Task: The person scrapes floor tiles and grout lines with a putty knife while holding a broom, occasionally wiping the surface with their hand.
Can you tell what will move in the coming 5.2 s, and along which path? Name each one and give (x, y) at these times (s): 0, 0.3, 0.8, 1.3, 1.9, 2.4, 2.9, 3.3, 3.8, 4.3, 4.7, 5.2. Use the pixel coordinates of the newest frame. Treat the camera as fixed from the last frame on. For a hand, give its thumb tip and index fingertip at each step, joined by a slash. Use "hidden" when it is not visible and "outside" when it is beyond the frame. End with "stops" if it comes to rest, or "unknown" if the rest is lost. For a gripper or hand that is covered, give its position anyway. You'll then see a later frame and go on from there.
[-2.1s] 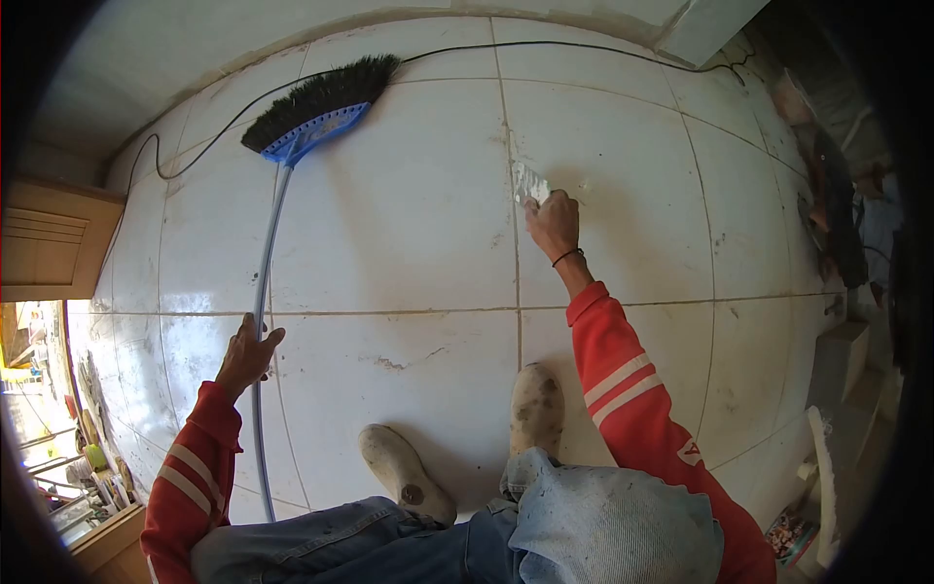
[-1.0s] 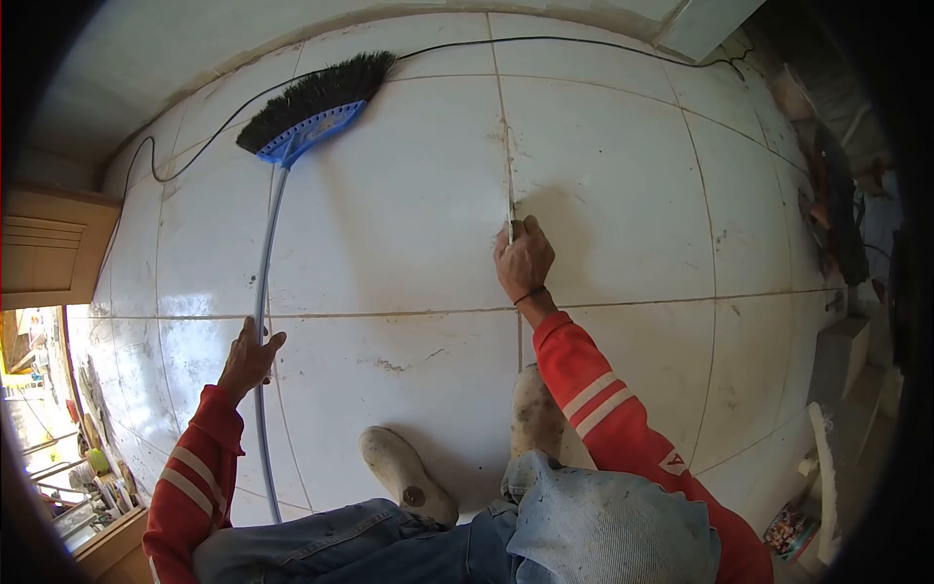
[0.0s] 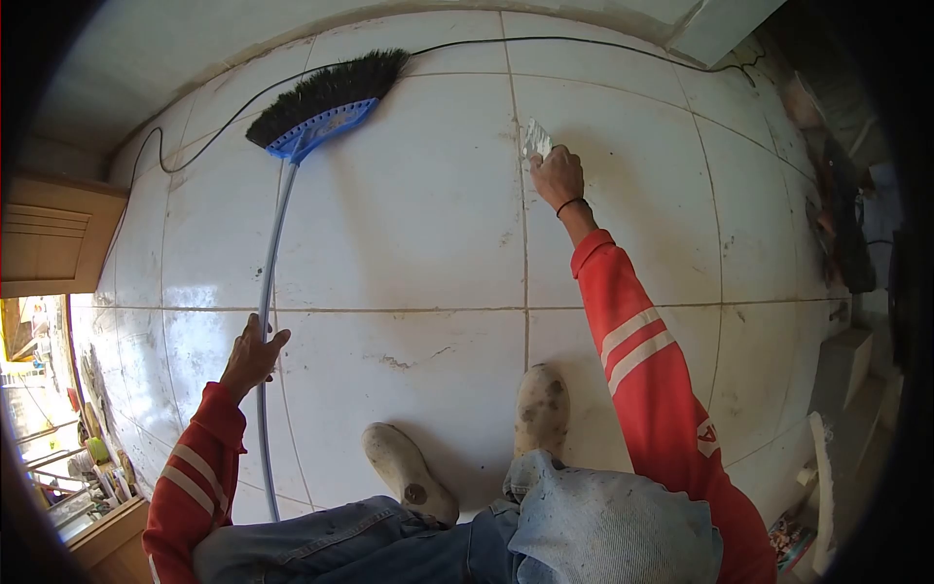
flat metal putty knife: (537, 142) (539, 206) (525, 257) (507, 228) (508, 230) (507, 183) (505, 217) (506, 206) (510, 231) (506, 203) (510, 197) (513, 186)
left hand: (286, 334)/(255, 320) (284, 329)/(254, 315) (283, 331)/(255, 318) (284, 333)/(259, 324) (284, 329)/(257, 318) (287, 332)/(260, 323) (281, 327)/(258, 319) (282, 330)/(257, 321) (284, 333)/(262, 330) stops
right hand: (531, 153)/(548, 160) (534, 222)/(551, 226) (546, 279)/(540, 243) (528, 244)/(521, 218) (525, 235)/(517, 212) (529, 203)/(518, 180) (524, 227)/(515, 200) (524, 216)/(513, 190) (531, 255)/(519, 221) (525, 222)/(515, 192) (528, 220)/(518, 187) (528, 210)/(518, 180)

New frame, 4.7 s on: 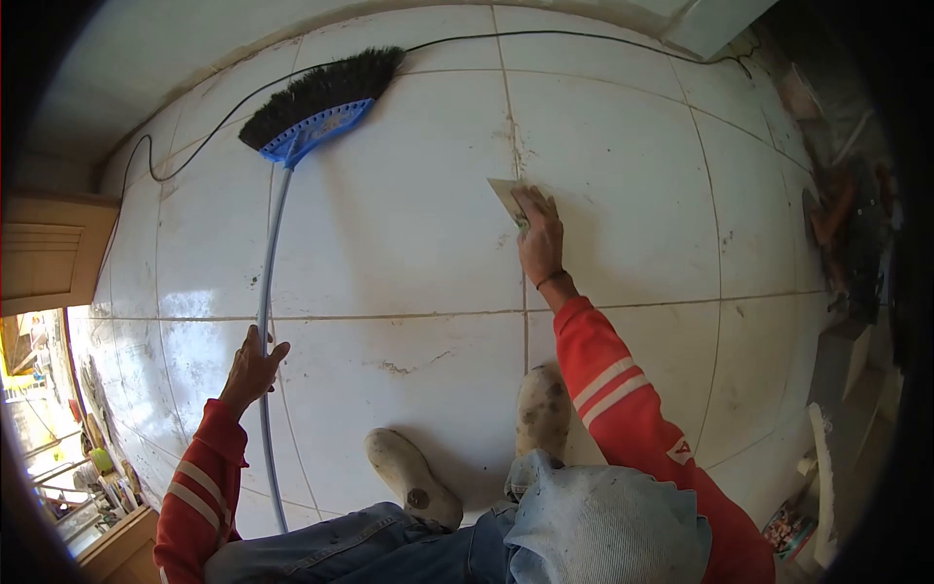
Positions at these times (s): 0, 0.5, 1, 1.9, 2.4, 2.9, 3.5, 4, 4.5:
flat metal putty knife: (508, 199) (511, 187) (516, 239) (512, 233) (510, 261) (508, 249) (505, 268) (504, 226) (506, 258)
right hand: (526, 222)/(516, 188) (526, 211)/(516, 180) (531, 259)/(521, 231) (530, 258)/(521, 224) (528, 279)/(520, 244) (529, 271)/(519, 237) (529, 286)/(515, 256) (525, 256)/(515, 224) (529, 274)/(518, 246)

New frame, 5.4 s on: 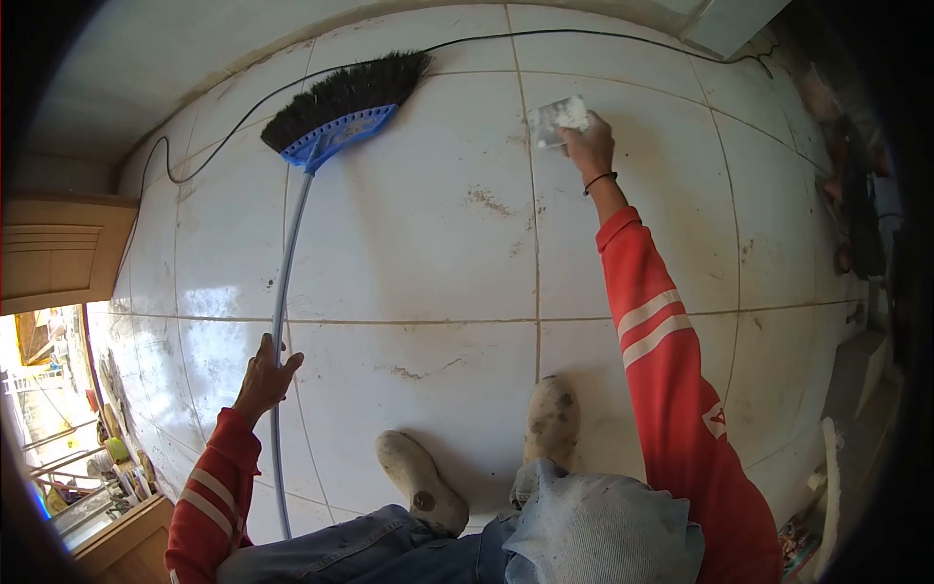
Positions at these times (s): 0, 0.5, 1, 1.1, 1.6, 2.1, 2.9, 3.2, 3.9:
flat metal putty knife: (558, 121) (532, 143) (549, 129) (545, 133) (560, 146) (530, 202) (523, 168) (573, 178) (532, 187)
right hand: (561, 127)/(569, 118) (538, 152)/(544, 142) (545, 138)/(559, 140) (543, 145)/(559, 150) (549, 161)/(562, 174) (535, 233)/(539, 207) (533, 196)/(533, 176) (569, 191)/(579, 190) (547, 190)/(552, 176)

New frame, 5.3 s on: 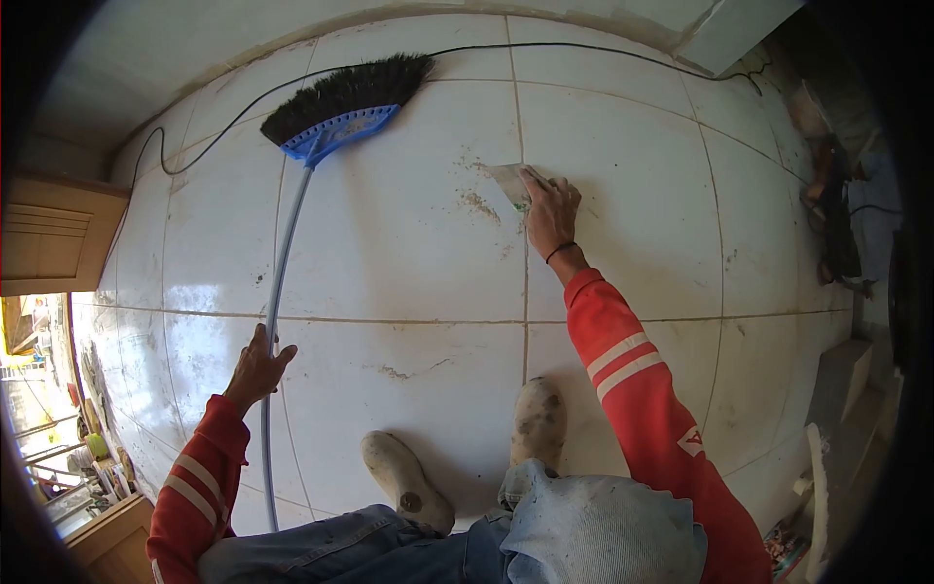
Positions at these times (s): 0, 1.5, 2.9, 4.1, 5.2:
blue broom with black bristles: (309, 165) (312, 163) (349, 80) (370, 128) (359, 99)
flat metal putty knife: (511, 182) (505, 149) (572, 210) (716, 291) (665, 349)
left hand: (292, 348)/(269, 338) (296, 347)/(273, 336) (233, 281)/(225, 303) (341, 270)/(335, 277) (348, 176)/(343, 190)
right hand: (536, 202)/(525, 173) (529, 162)/(517, 136) (573, 222)/(574, 199) (712, 303)/(727, 292) (659, 365)/(667, 341)

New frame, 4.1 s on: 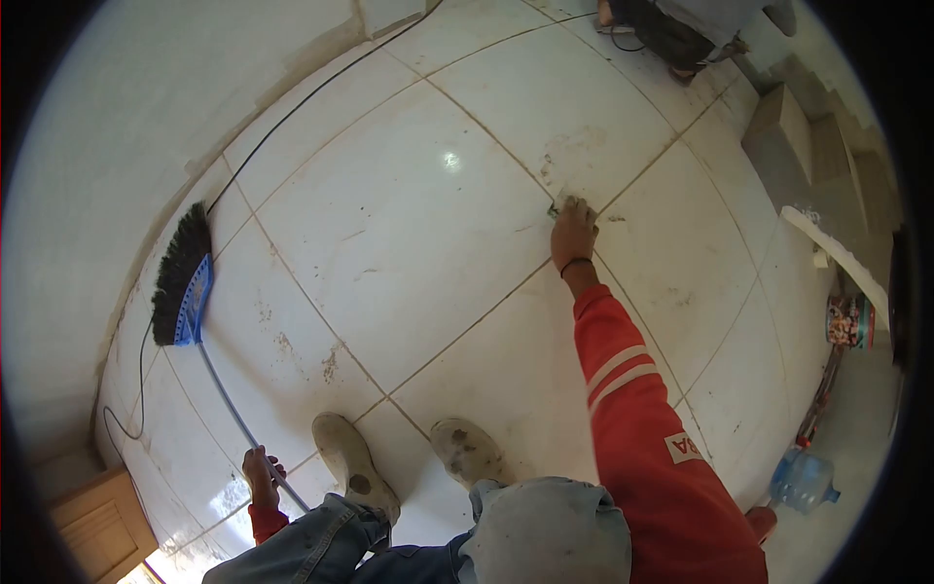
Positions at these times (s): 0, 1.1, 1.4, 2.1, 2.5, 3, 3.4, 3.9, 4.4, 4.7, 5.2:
blue broom with black bristles: (197, 340) (181, 317) (181, 316) (204, 370) (205, 370) (197, 366) (173, 363) stops
flat metal putty knife: (559, 207) (528, 320) (513, 313) (321, 158) (313, 185) (306, 204) (252, 139) (226, 290) (216, 278) (210, 274) (213, 288)
left hand: (259, 445)/(262, 450) (217, 376)/(223, 386) (217, 372)/(224, 382) (241, 431)/(248, 443) (246, 434)/(248, 436) (225, 421)/(231, 428) (193, 403)/(196, 419) stops
right hand: (563, 222)/(572, 197) (533, 339)/(525, 311) (513, 330)/(515, 302) (329, 165)/(314, 159) (318, 192)/(305, 179) (312, 204)/(295, 194) (257, 126)/(249, 131) (233, 293)/(221, 280) (223, 281)/(213, 272) (216, 277)/(206, 267) (218, 284)/(207, 278)

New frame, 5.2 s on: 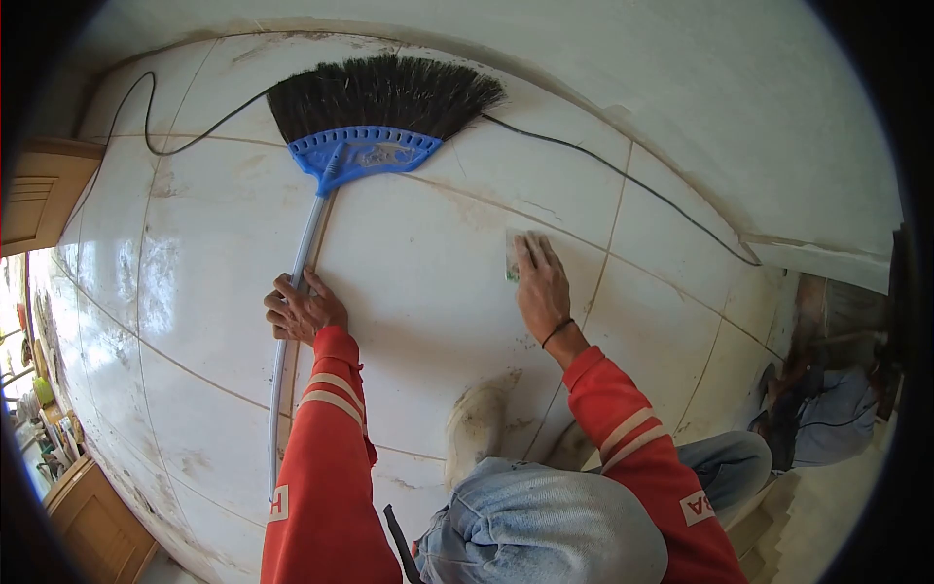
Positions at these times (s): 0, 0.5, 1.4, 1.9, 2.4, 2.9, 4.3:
flat metal putty knife: (517, 253) (493, 212) (455, 238) (454, 212) (462, 234) (485, 219) (551, 195)
right hand: (526, 260)/(523, 232) (498, 227)/(502, 196) (461, 247)/(467, 216) (462, 226)/(471, 196) (466, 246)/(476, 217) (491, 238)/(497, 207) (555, 211)/(571, 164)

